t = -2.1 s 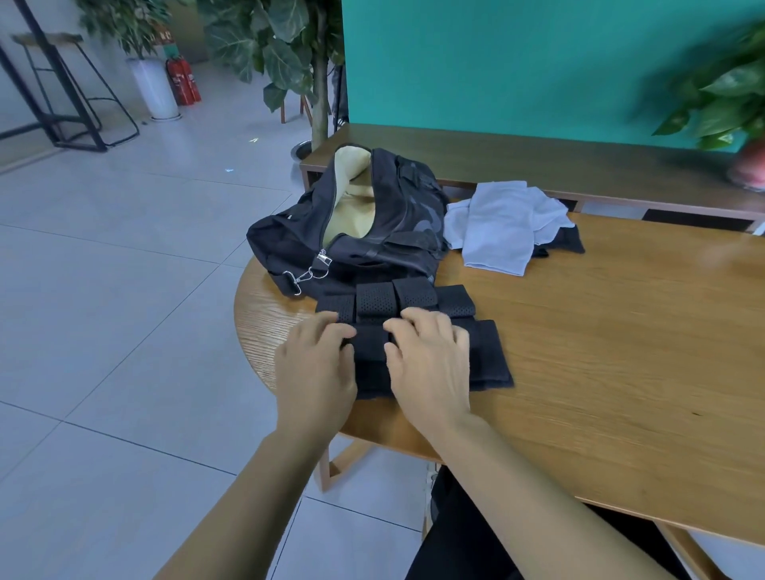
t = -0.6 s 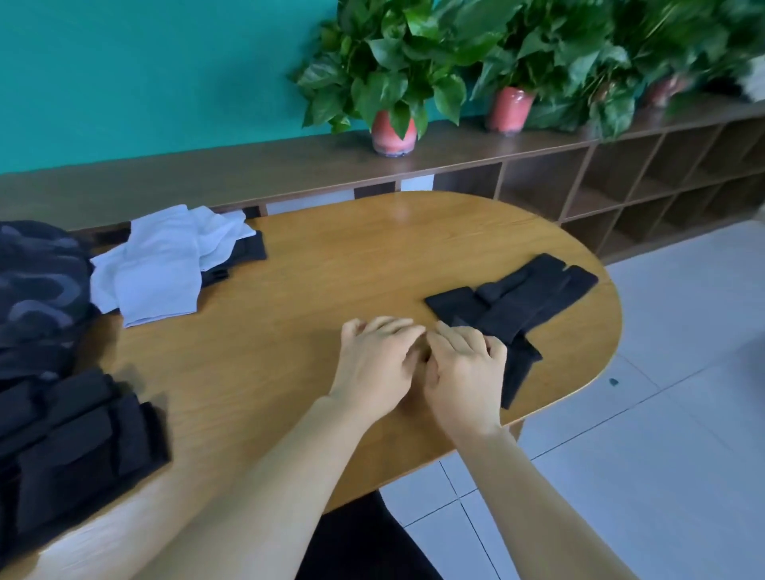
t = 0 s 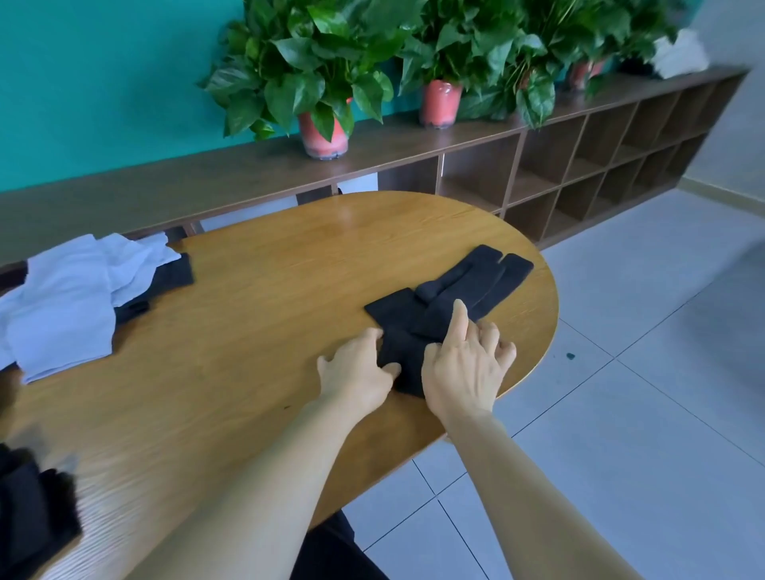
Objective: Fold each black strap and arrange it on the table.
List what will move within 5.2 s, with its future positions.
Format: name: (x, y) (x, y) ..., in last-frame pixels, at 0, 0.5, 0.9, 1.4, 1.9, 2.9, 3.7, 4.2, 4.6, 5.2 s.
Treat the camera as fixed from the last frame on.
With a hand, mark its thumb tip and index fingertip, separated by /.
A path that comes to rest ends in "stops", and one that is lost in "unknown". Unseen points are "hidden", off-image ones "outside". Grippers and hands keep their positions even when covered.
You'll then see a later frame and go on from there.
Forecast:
black wrist wrap strap: (412, 348) (327, 396) (300, 418) (302, 407) (226, 447) (195, 459) (201, 437) (183, 457) (174, 472) (173, 442)
left hand: (393, 356)/(377, 322) (287, 409)/(271, 378) (273, 407)/(248, 366) (300, 436)/(294, 375) (231, 458)/(218, 403) (218, 483)/(235, 456) (205, 478)/(217, 456) (215, 506)/(223, 448) (179, 488)/(195, 490) (191, 447)/(167, 451)
right hand: (444, 343)/(461, 303) (431, 342)/(449, 312) (385, 354)/(399, 322) (383, 335)/(401, 297) (274, 378)/(289, 347) (230, 397)/(208, 391) (229, 340)/(225, 336) (248, 461)/(222, 435) (254, 484)/(228, 452) (234, 417)/(238, 417)

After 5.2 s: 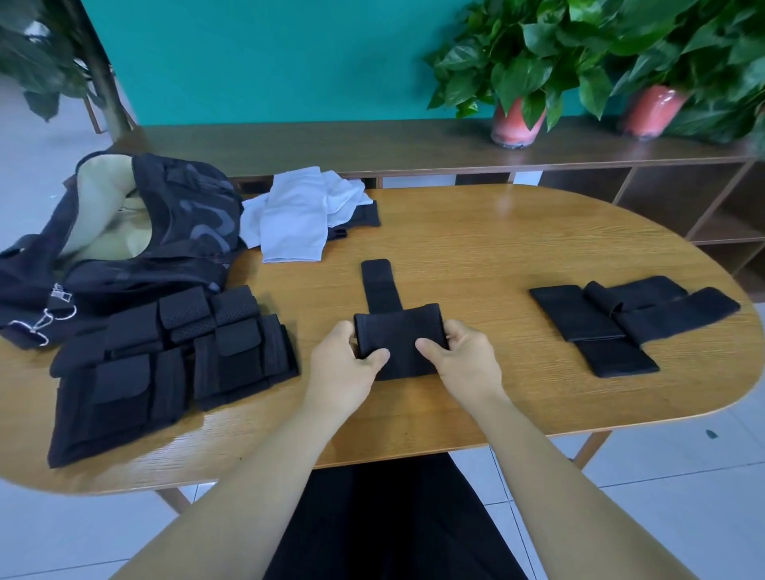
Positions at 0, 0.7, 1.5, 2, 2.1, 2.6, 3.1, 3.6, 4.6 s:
black wrist wrap strap: (397, 332) (396, 331) (394, 342) (396, 344) (397, 343) (400, 323) (399, 325) (399, 327) (397, 362)
left hand: (385, 347)/(366, 343) (383, 336)/(356, 317) (366, 356)/(388, 348) (387, 365)/(388, 358) (386, 359)/(383, 356) (382, 339)/(367, 342) (382, 330)/(367, 334) (379, 319)/(390, 296) (374, 382)/(381, 352)
right hand: (420, 337)/(423, 338) (419, 329)/(443, 307) (415, 374)/(398, 337) (413, 362)/(402, 352) (417, 363)/(408, 347) (420, 331)/(428, 338) (419, 323)/(440, 310) (411, 326)/(409, 302) (390, 312)/(403, 285)

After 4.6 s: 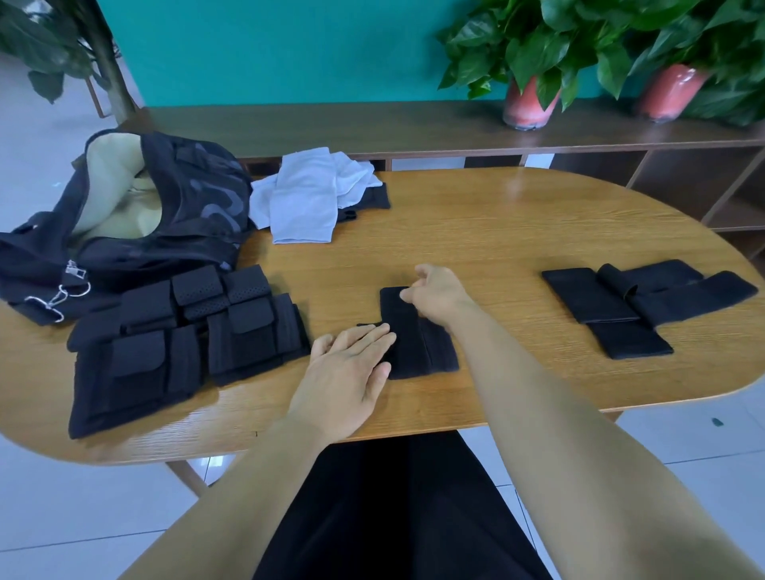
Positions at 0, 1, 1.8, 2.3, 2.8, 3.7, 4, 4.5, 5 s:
black wrist wrap strap: (409, 342) (394, 343) (403, 338) (197, 345) (174, 354) (176, 354) (134, 362) stops
left hand: (387, 360)/(393, 332) (385, 363)/(383, 336) (358, 320)/(348, 318) (117, 349)/(76, 333) (83, 356)/(57, 343) (100, 375)/(121, 345) (179, 341)/(205, 312) (392, 301)/(413, 280) (549, 308)/(580, 273)
right hand: (402, 293)/(415, 266) (417, 349)/(394, 345) (410, 327)/(425, 316) (187, 322)/(204, 305) (160, 329)/(181, 308) (161, 365)/(154, 355) (243, 326)/(236, 320) (453, 311)/(451, 297) (557, 333)/(601, 303)

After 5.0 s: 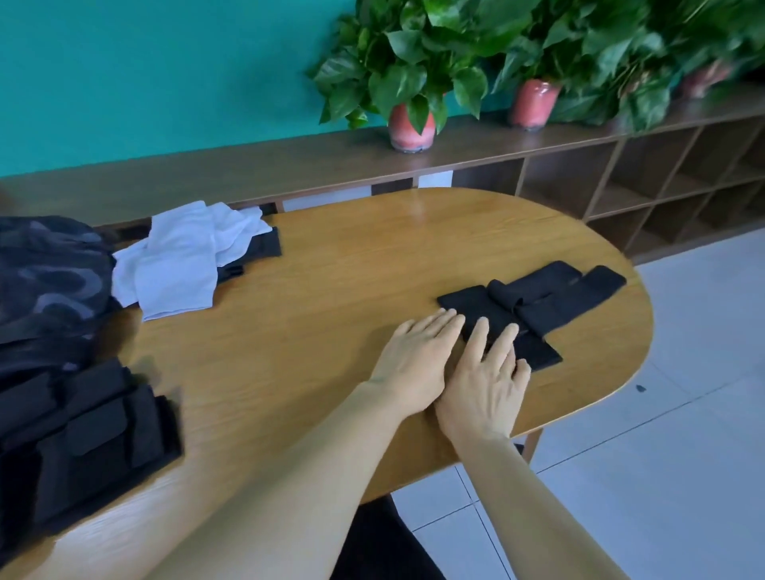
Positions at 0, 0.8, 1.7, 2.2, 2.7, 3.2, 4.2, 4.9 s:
black wrist wrap strap: (488, 303) (403, 331) (345, 354) (348, 374) (349, 371) (345, 366) (335, 355) (330, 360)
black wrist wrap strap: (534, 335) (479, 326) stops
left hand: (439, 341)/(461, 299) (360, 355)/(376, 365) (322, 402)/(326, 371) (321, 411)/(328, 385) (329, 455)/(323, 398) (302, 408)/(312, 407) (304, 380)/(262, 346) (312, 413)/(308, 360)
right hand: (455, 362)/(489, 323) (453, 382)/(453, 377) (342, 385)/(334, 379) (339, 341)/(310, 324) (352, 353)/(332, 346) (343, 438)/(331, 390) (341, 365)/(362, 344) (322, 388)/(314, 355)

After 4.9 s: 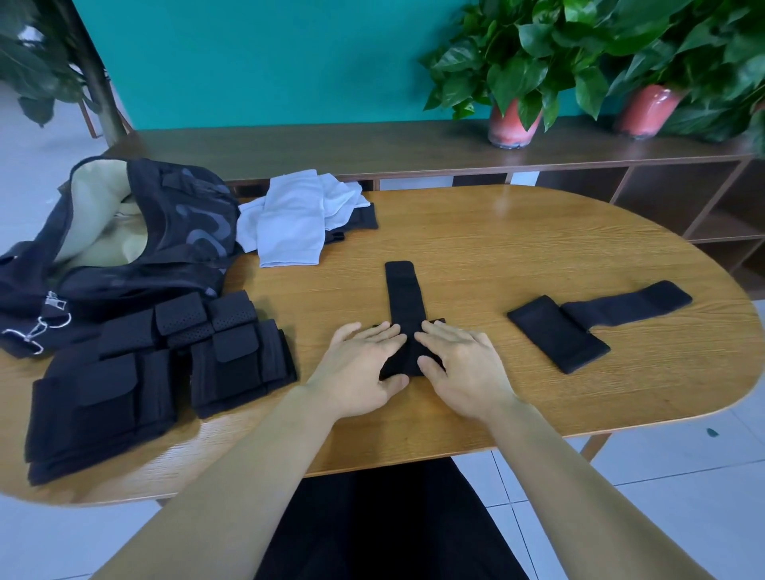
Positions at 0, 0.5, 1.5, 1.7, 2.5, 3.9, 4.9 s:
black wrist wrap strap: (410, 332) (407, 357) (404, 337) (402, 337) (389, 355) (373, 371) (389, 368)
left hand: (410, 370)/(409, 323) (384, 375)/(406, 359) (384, 346)/(376, 344) (380, 344)/(365, 315) (381, 372)/(379, 336) (373, 384)/(363, 347) (367, 353)/(348, 353)
right hand: (421, 349)/(413, 320) (425, 404)/(413, 358) (424, 342)/(435, 346) (424, 339)/(440, 333) (406, 379)/(395, 359) (403, 394)/(390, 389) (396, 362)/(422, 340)

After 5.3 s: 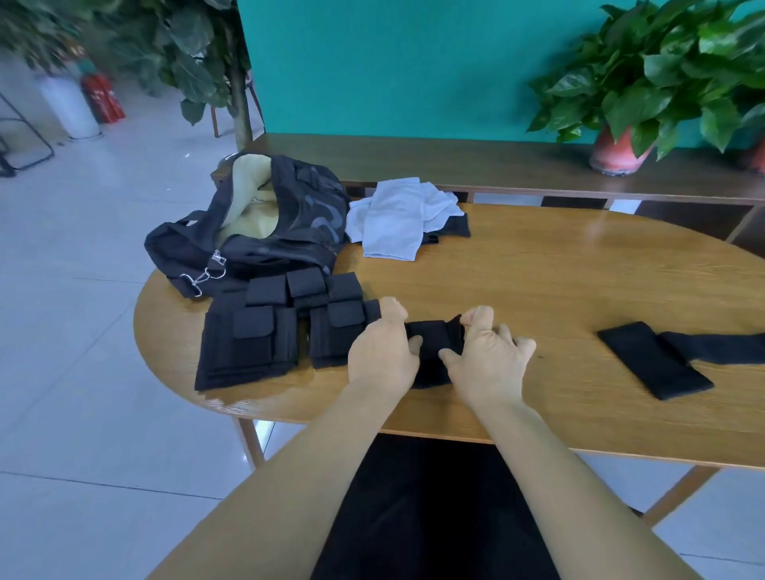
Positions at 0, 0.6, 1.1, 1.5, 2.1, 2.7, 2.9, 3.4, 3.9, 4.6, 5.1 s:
black wrist wrap strap: (433, 350) (350, 307) (348, 321) (349, 322) (338, 324) stops
black wrist wrap strap: (665, 354) (665, 354) (665, 354) (665, 354) (665, 354) (665, 354) (650, 355) (586, 338) (493, 333) (477, 329) (473, 337)
left hand: (414, 328)/(398, 313) (323, 304)/(323, 291) (316, 312)/(313, 301) (326, 341)/(336, 313) (392, 322)/(418, 284) (551, 343)/(587, 324) (594, 350)/(624, 333) (558, 341)/(593, 326) (464, 354)/(497, 338) (471, 363)/(475, 334) (472, 364)/(476, 341)
right hand: (446, 342)/(469, 316) (364, 304)/(383, 286) (364, 309)/(381, 296) (366, 340)/(359, 337) (454, 335)/(441, 321) (646, 378)/(649, 354) (668, 393)/(665, 381) (605, 396)/(596, 369) (534, 364)/(510, 339) (500, 349)/(477, 335) (493, 316)/(471, 296)

